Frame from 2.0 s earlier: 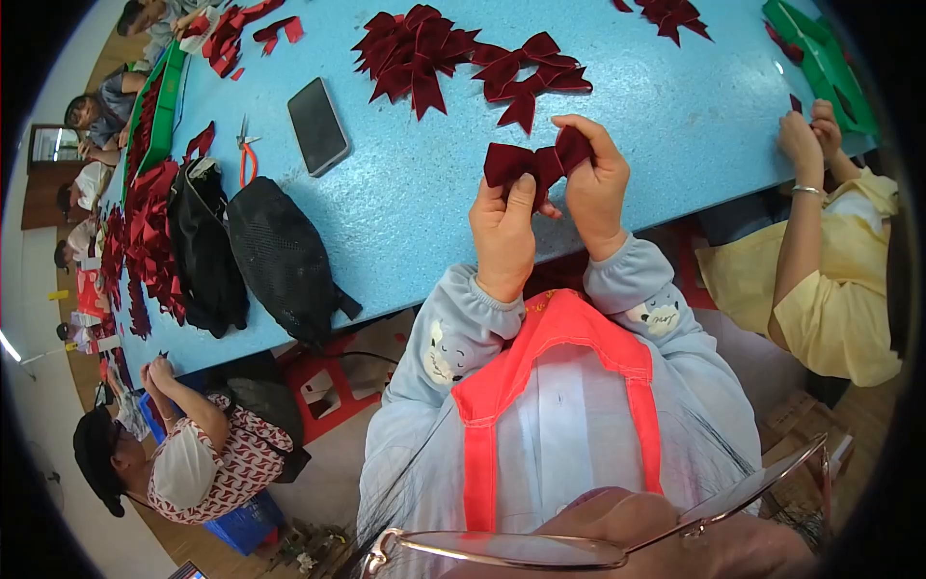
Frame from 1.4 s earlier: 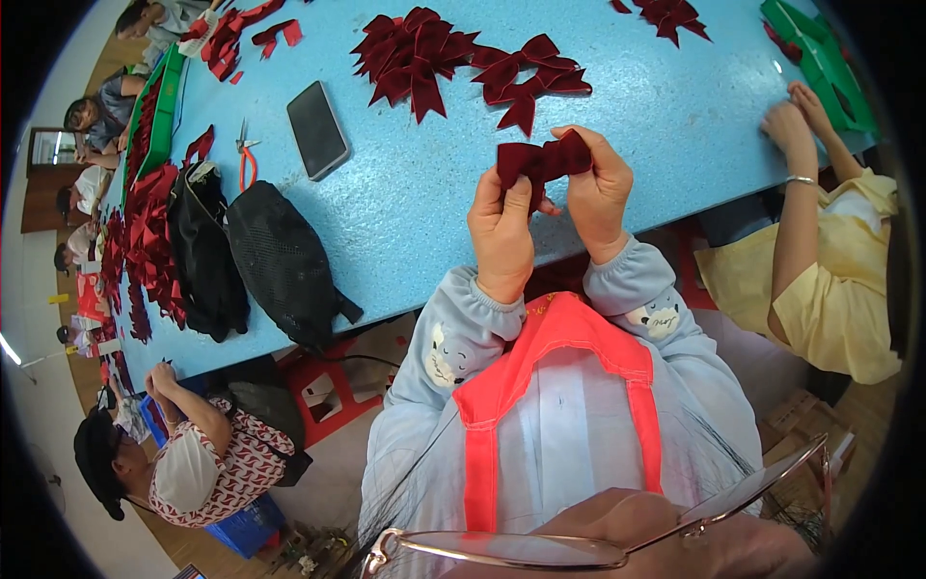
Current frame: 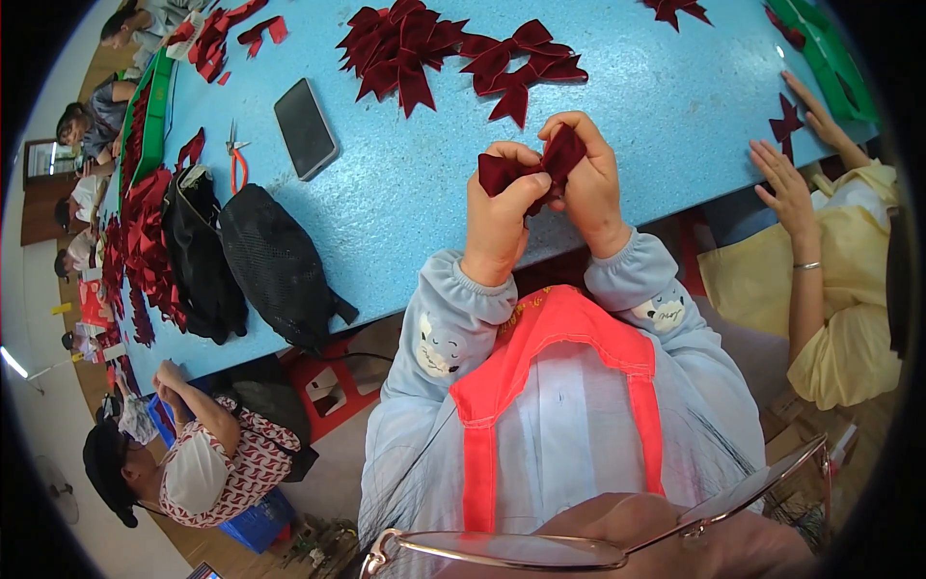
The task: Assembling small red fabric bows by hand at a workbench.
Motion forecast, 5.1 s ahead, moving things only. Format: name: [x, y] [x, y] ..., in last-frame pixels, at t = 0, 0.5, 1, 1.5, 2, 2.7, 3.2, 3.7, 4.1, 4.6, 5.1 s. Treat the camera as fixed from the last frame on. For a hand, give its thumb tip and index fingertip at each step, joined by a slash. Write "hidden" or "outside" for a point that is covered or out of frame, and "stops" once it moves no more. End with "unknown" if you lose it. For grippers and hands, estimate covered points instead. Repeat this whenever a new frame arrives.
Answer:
dark red velvet ribbon bow: [538, 171] [544, 153] [509, 148] [532, 161] [523, 171] [531, 169] [539, 186] [564, 209] [552, 224] [547, 240] [569, 249]
left hand: [545, 173]/[539, 157] [530, 177]/[535, 172] [488, 169]/[496, 157] [523, 182]/[521, 161] [525, 169]/[522, 157] [532, 172]/[524, 158] [534, 188]/[526, 175] [547, 230]/[557, 221] [551, 251]/[573, 244] [552, 274]/[565, 272] [551, 226]/[559, 226]
right hand: [562, 141]/[552, 135] [576, 120]/[562, 113] [567, 133]/[547, 107] [563, 138]/[553, 119] [571, 144]/[573, 132] [575, 170]/[569, 153] [560, 184]/[553, 172] [587, 187]/[584, 169] [582, 232]/[577, 223] [585, 251]/[583, 245] [592, 242]/[586, 222]

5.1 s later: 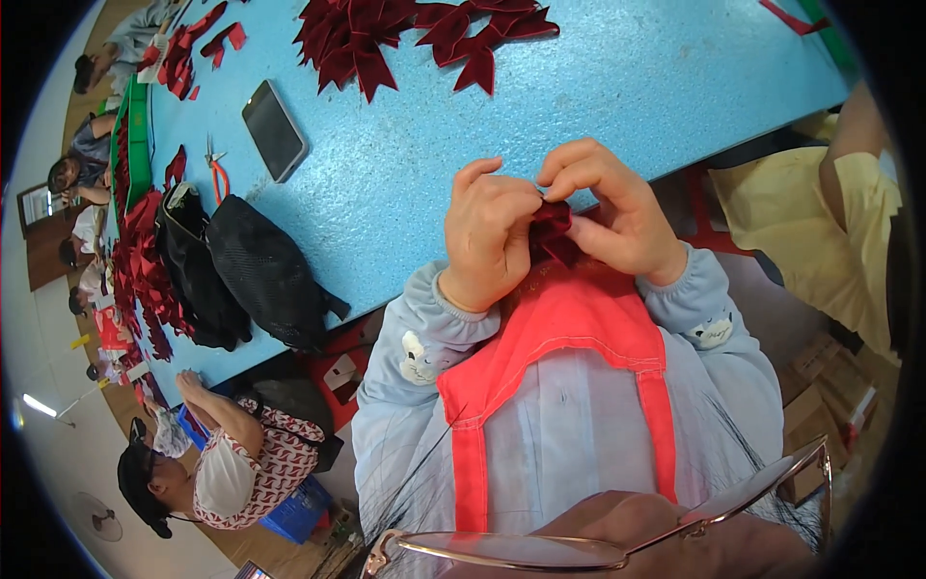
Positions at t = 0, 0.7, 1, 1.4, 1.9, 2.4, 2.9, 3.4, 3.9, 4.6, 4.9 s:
dark red velvet ribbon bow: [551, 226] [544, 170] [549, 160] [526, 169] [521, 148] [547, 147] [554, 159] [553, 169] [529, 144] [537, 152] [538, 158]
left hand: [530, 200]/[536, 201] [524, 166]/[523, 159] [542, 166]/[527, 135] [508, 146]/[510, 134] [493, 142]/[490, 135] [521, 147]/[511, 136] [538, 157]/[539, 141] [476, 130]/[485, 118] [518, 164]/[508, 152] [538, 165]/[525, 157] [530, 169]/[514, 162]
right hand: [578, 214]/[566, 194] [562, 169]/[560, 150] [564, 147]/[562, 124] [553, 162]/[547, 145] [577, 160]/[572, 143] [556, 156]/[553, 134] [554, 161]/[564, 134] [567, 138]/[571, 119] [554, 128]/[554, 117] [568, 131]/[563, 130] [568, 141]/[566, 139]

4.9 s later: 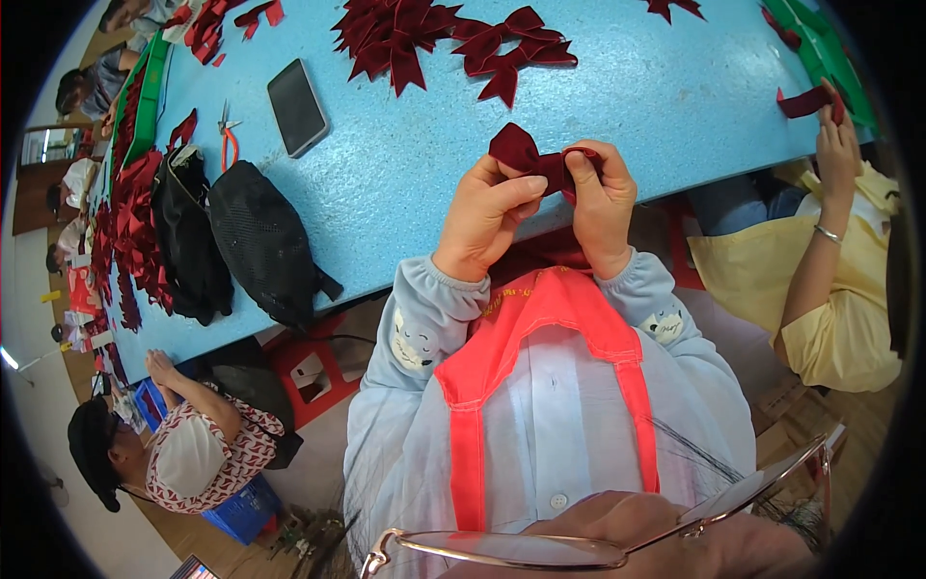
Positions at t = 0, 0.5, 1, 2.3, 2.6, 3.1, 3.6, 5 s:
dark red velvet ribbon bow: [547, 166] [553, 172] [533, 152] [561, 186] [564, 180] [583, 170] [583, 166] [557, 186]
left hand: [540, 174]/[525, 167] [541, 179]/[530, 168] [526, 165]/[513, 154] [546, 192]/[532, 189] [554, 190]/[537, 192] [544, 173]/[541, 157] [546, 168]/[546, 154] [529, 179]/[542, 148]
right hand: [575, 155]/[573, 153] [576, 163]/[576, 152] [572, 165]/[569, 137] [590, 159]/[592, 156] [589, 165]/[584, 160] [610, 148]/[596, 152] [608, 140]/[594, 144] [580, 168]/[572, 159]

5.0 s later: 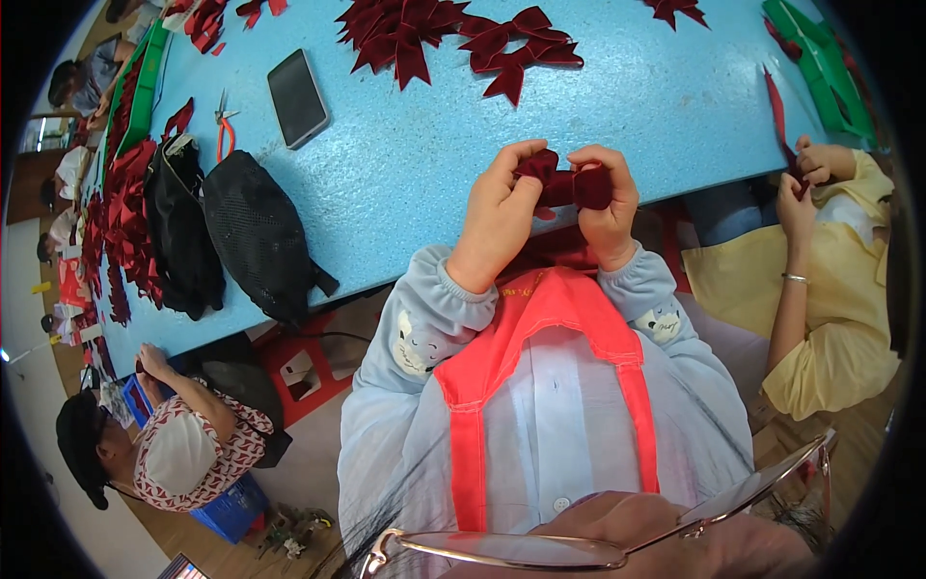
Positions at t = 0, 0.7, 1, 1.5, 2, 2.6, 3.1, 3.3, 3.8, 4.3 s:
dark red velvet ribbon bow: [561, 185] [573, 177] [574, 180] [566, 188] [561, 183] [560, 178] [567, 179] [577, 178] [583, 173] [584, 166]
left hand: [534, 177]/[547, 147] [540, 170]/[540, 140] [538, 175]/[540, 150] [543, 176]/[553, 160] [535, 163]/[544, 150] [533, 154]/[539, 152] [540, 147]/[545, 144] [548, 147]/[553, 146] [560, 137]/[566, 139] [561, 145]/[565, 141]
right hand: [586, 168]/[578, 159] [600, 158]/[593, 147] [600, 158]/[591, 150] [580, 171]/[573, 156] [592, 169]/[588, 157] [591, 172]/[584, 181] [598, 179]/[593, 172] [605, 182]/[600, 176] [618, 165]/[608, 168] [623, 152]/[614, 154]

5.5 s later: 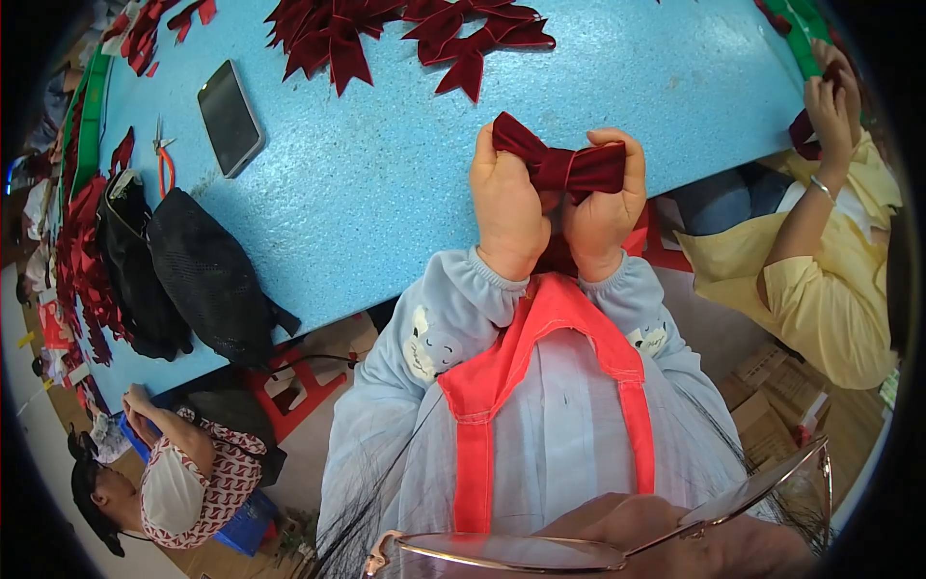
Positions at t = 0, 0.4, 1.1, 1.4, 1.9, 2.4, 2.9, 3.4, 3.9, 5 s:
dark red velvet ribbon bow: [556, 168] [552, 168] [560, 164] [562, 164] [529, 157] [566, 144] [551, 168] [542, 177] [516, 178] [513, 173]
left hand: [514, 133]/[521, 133] [513, 142]/[520, 137] [522, 130]/[532, 135] [529, 131]/[538, 142] [494, 139]/[498, 130] [502, 161]/[503, 139] [512, 169]/[521, 162] [522, 195]/[515, 175] [491, 180]/[485, 186] [495, 196]/[500, 177]
right hand: [605, 152]/[594, 154] [593, 154]/[587, 155] [608, 135]/[571, 162] [610, 135]/[574, 161] [582, 136]/[563, 149] [605, 132]/[597, 119] [595, 149]/[569, 126] [563, 163]/[546, 150] [539, 194]/[534, 164] [530, 191]/[510, 158]

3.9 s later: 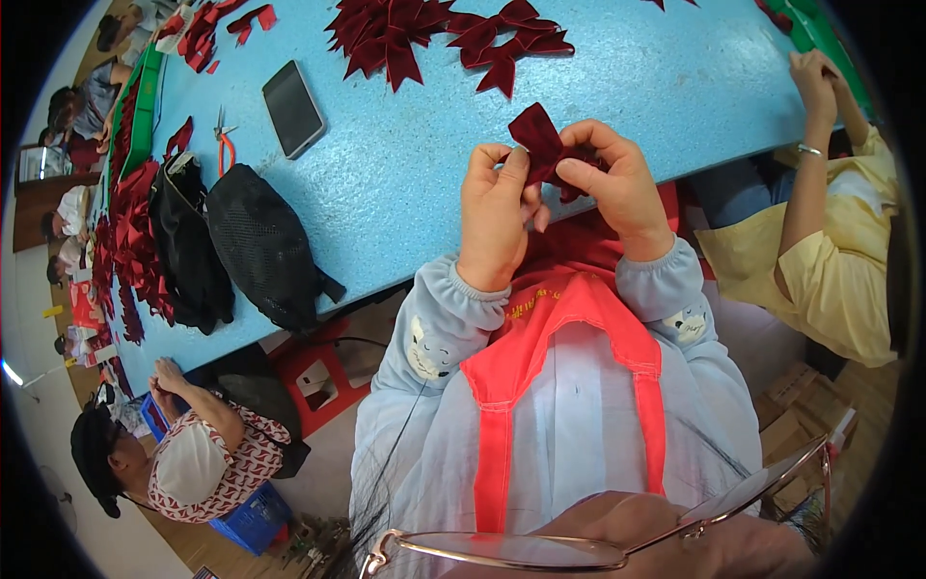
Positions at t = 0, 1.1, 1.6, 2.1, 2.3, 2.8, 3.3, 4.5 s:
dark red velvet ribbon bow: [547, 156] [544, 155] [530, 165] [541, 199] [544, 205] [537, 193] [536, 196] [499, 198]
left hand: [526, 156]/[521, 163] [529, 174]/[534, 160] [522, 181]/[515, 156] [519, 237]/[530, 221] [523, 236]/[538, 227] [513, 228]/[499, 207] [509, 225]/[517, 207] [489, 197]/[510, 185]
right hand: [566, 170]/[561, 146] [559, 168]/[542, 142] [566, 176]/[545, 133] [586, 201]/[568, 178] [580, 200]/[560, 185] [582, 189]/[567, 179] [576, 198]/[563, 186] [572, 175]/[546, 145]

